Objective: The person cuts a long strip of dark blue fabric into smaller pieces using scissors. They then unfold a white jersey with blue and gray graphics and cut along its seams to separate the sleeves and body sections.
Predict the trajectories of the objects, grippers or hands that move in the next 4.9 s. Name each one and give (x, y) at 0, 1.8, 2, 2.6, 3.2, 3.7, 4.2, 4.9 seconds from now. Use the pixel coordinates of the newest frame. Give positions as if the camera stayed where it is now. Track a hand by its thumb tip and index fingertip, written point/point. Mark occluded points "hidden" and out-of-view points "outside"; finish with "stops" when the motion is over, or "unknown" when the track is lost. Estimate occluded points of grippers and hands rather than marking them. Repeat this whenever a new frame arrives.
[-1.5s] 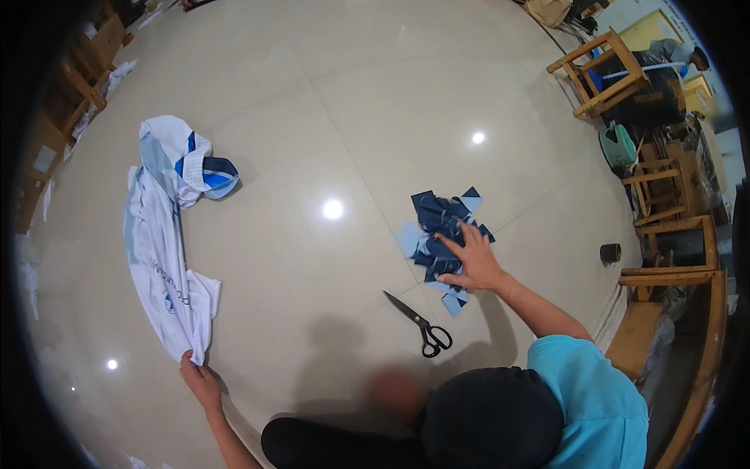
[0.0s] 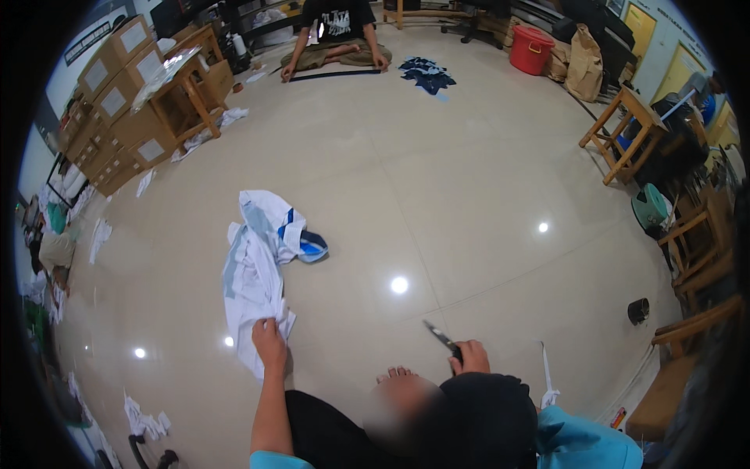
white jersey fabric with blue and gray graphics: (260, 264) (396, 277) (474, 258) (285, 176) (332, 271) (353, 262) (336, 281) (337, 252)
black scissors: (446, 342) hidden hidden hidden (471, 361) stops
left hand: (275, 326)/(273, 320) (335, 317)/(324, 298) (292, 332)/(280, 316) (53, 204)/(49, 186) (123, 350)/(121, 333) (257, 364)/(239, 353) (229, 363)/(231, 365) (119, 236)/(126, 230)
right hand: (451, 361)/(458, 344) (507, 143)/(420, 97) unknown

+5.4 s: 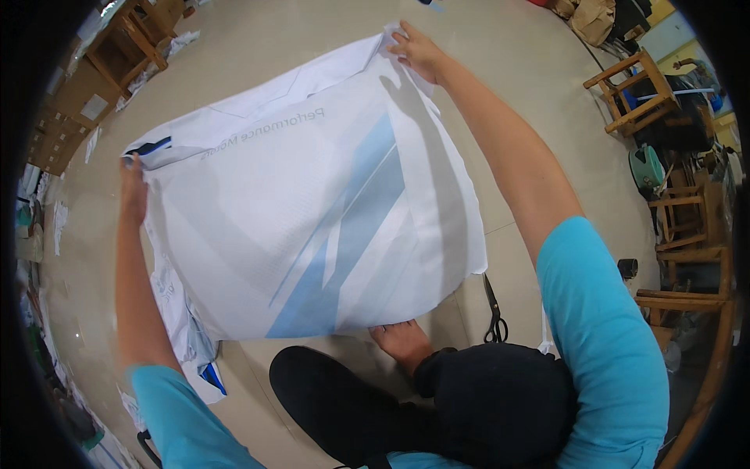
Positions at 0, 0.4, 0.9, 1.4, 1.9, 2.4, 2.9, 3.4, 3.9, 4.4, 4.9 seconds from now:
white jersey fabric with blue and gray graphics: (311, 205) (303, 215) (315, 217) (311, 221) (321, 163) (180, 71) (316, 224) (283, 222) (283, 223) (289, 221) (312, 241)
left hand: (137, 157)/(134, 157) (227, 297)/(205, 299) (210, 309)/(205, 315) (218, 312)/(225, 318) (187, 257)/(184, 253) unknown
right hand: (384, 50)/(402, 27) (447, 235)/(459, 230) (456, 258)/(461, 260) (455, 264)/(448, 262) (465, 95)/(463, 96) (663, 31)/(651, 14) (501, 198)/(502, 188) (439, 256)/(444, 240) (449, 270)/(447, 248) (469, 250)/(470, 237) (491, 284)/(493, 275)

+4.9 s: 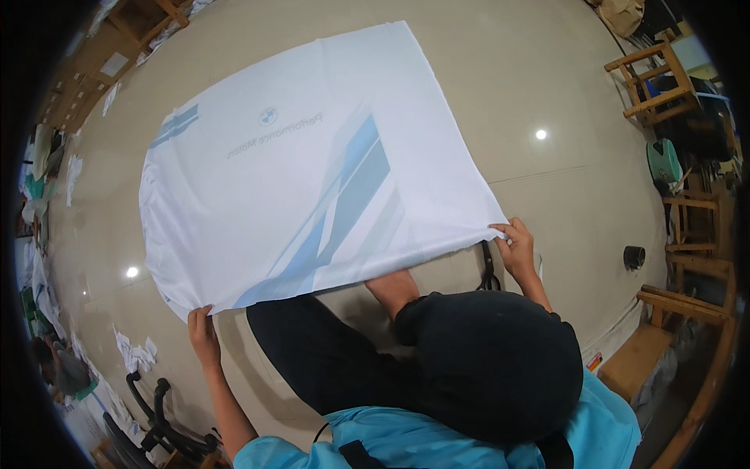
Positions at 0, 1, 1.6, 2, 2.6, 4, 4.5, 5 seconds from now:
white jersey fabric with blue and gray graphics: (311, 176) (320, 146) (321, 144) (320, 144) (313, 145) hidden hidden (313, 147)
black scissors: (487, 269) (487, 269) (487, 269) (487, 269) (487, 269) (432, 248) (410, 236) (407, 231)
left hand: (207, 317)/(207, 307) (198, 185)/(197, 186) (202, 182)/(199, 183) (210, 181)/(203, 172) (322, 180)/(300, 158) unknown
right hand: (489, 243)/(492, 235) (445, 129)/(450, 124) (443, 127)/(450, 126) (443, 127)/(451, 127) (455, 126)/(460, 122) (438, 265)/(431, 279) (410, 256)/(413, 274) (402, 253)/(409, 272)

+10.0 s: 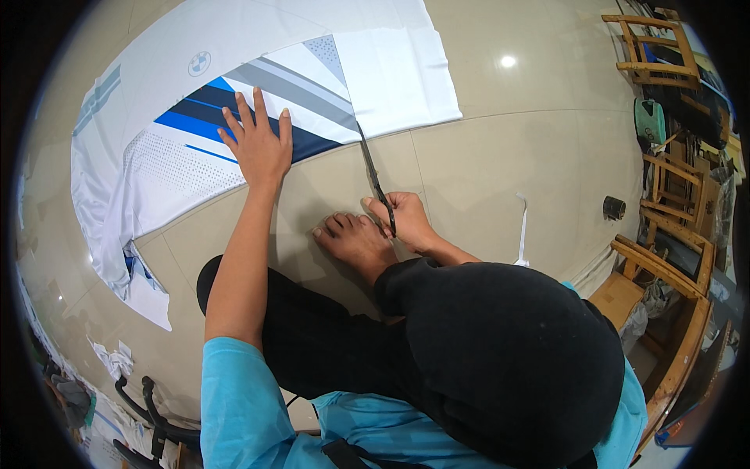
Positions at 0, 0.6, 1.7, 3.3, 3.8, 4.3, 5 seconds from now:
black scissors: (374, 177) (372, 166) (370, 164) (365, 143) (363, 140) (364, 139) (360, 125)
right hand: (366, 199)/(378, 219) (362, 185)/(377, 204) (361, 186)/(375, 203) (354, 164)/(371, 181) (351, 160)/(369, 175) (351, 158)/(369, 174) (349, 146)/(366, 160)

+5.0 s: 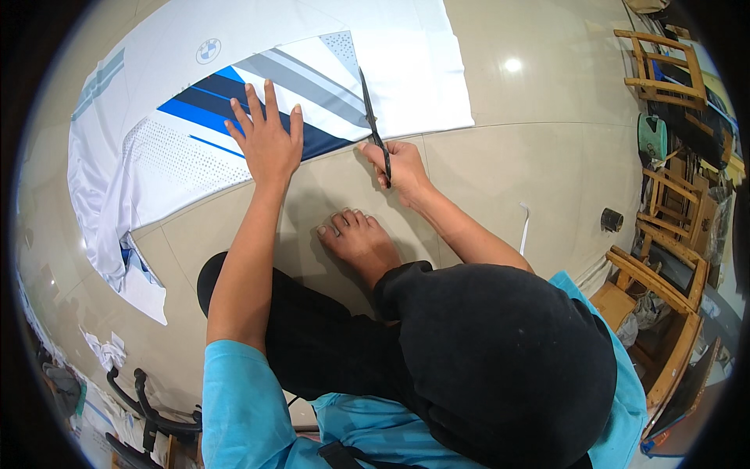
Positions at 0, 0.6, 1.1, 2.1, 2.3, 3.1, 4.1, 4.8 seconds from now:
black scissors: (373, 125) (373, 122) (372, 114) (369, 101) (368, 100) (366, 89) (364, 83) (363, 77)
right hand: (360, 146)/(376, 162) (359, 142)/(374, 158) (357, 132)/(373, 148) (354, 118)/(370, 136) (354, 119)/(370, 135) (352, 106)/(364, 123) (348, 97)/(362, 112) (346, 92)/(361, 107)

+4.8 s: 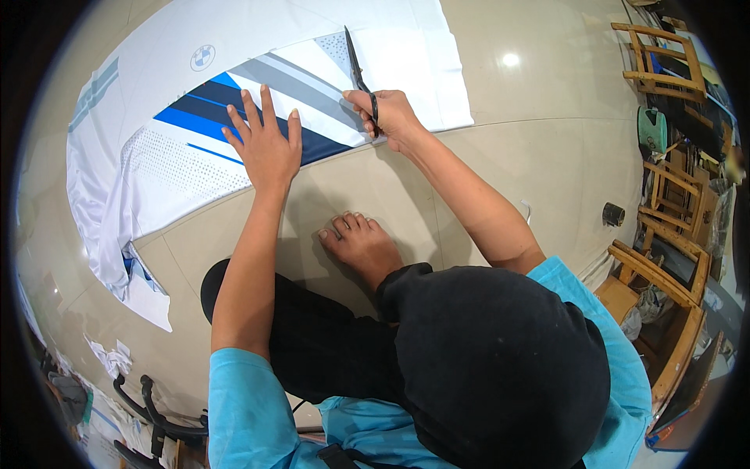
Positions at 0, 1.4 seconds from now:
black scissors: (360, 80) (456, 70)
right hand: (343, 95)/(359, 110) (452, 97)/(466, 103)

